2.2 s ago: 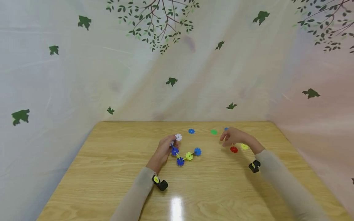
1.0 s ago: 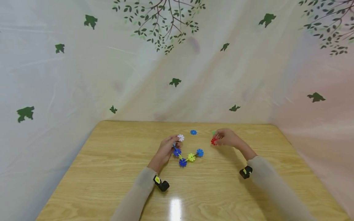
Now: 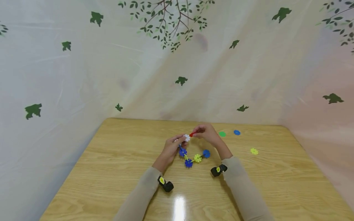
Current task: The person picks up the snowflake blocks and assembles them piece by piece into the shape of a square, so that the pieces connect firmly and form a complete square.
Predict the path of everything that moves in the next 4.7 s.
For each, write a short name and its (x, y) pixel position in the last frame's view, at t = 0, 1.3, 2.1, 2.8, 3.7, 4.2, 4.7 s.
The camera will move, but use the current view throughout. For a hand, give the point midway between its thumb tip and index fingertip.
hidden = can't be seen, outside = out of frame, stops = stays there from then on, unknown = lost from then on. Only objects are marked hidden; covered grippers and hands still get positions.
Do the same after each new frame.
right hand: (193, 134) (192, 136) (192, 137) (192, 138) (216, 133) (222, 133) (222, 136)

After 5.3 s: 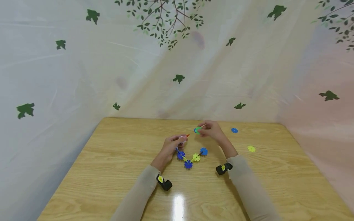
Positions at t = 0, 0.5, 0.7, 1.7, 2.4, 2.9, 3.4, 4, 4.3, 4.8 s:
green snowflake block: (197, 130) (193, 132) (191, 131) (190, 134) (189, 134) (186, 133) stops
blue snowflake block: (197, 129) (197, 129) (197, 129) (197, 129) (197, 129) (197, 129) (197, 131) (197, 134) (192, 132) (189, 134)
right hand: (199, 129) (193, 129) (192, 130) (191, 132) (190, 131) (197, 126) (197, 131) (197, 133) (194, 133) (191, 134)

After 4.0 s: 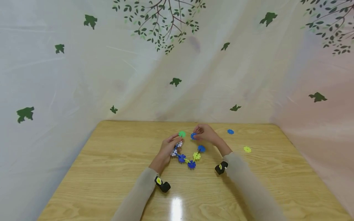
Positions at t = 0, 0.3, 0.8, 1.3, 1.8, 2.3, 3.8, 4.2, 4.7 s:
multicolored snowflake block assembly: (182, 158) (182, 158) (183, 160) (183, 161) (184, 162) stops
blue snowflake block: (194, 136) (189, 134) (186, 136) (186, 137) (186, 137) (187, 138) (185, 141) stops
blue snowflake block: (231, 131) (231, 131) (231, 131) (231, 131) (231, 131) (231, 131) (231, 132) (228, 133) (197, 136)
right hand: (194, 135) (191, 135) (188, 137) (188, 137) (188, 138) (188, 140) (230, 130) (227, 134) (198, 135)

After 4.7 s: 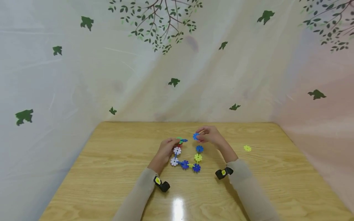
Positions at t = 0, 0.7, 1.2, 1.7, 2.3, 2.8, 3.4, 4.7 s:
blue snowflake block: (196, 136) (192, 140) (190, 141) (190, 141) (190, 142) (189, 143) stops
right hand: (198, 135) (193, 139) (192, 139) (192, 140) (192, 140) (192, 141) (195, 138) (243, 146)

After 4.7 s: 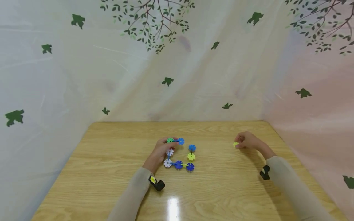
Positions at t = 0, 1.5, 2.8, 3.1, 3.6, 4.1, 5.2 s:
yellow snowflake block: (236, 144) (186, 140) (184, 142) (183, 142) (183, 142) (183, 143) hidden
right hand: (236, 144) (189, 140) (186, 143) (185, 143) (191, 138) (191, 142) unknown

